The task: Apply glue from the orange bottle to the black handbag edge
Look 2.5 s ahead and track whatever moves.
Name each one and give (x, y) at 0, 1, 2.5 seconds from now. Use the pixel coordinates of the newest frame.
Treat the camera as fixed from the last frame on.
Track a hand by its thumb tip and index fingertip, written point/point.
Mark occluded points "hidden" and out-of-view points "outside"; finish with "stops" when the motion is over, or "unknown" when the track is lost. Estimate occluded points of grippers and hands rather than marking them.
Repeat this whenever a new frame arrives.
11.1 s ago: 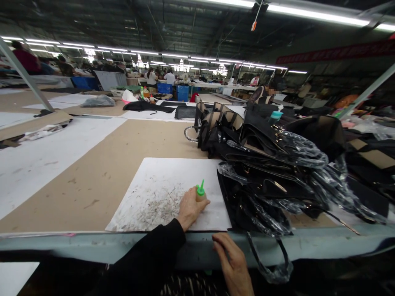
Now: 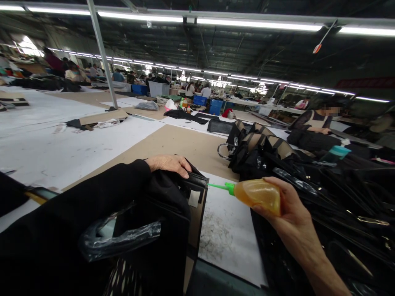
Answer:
orange glue bottle with green nozzle: (256, 196) (254, 202) (240, 243)
black handbag with wrapped handles: (162, 226) (164, 231) (168, 220)
right hand: (254, 204)/(264, 181) (252, 211)/(260, 188) (235, 254)/(237, 228)

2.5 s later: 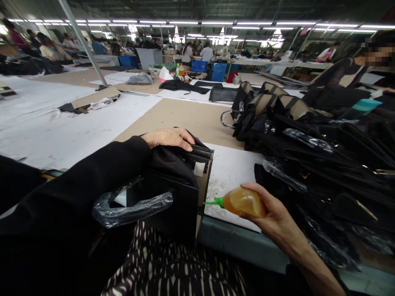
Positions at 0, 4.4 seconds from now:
orange glue bottle with green nozzle: (243, 202) (207, 178)
black handbag with wrapped handles: (171, 187) (135, 185)
left hand: (192, 152)/(192, 154) (144, 159)/(156, 156)
right hand: (238, 211)/(241, 189) (206, 176)/(211, 170)

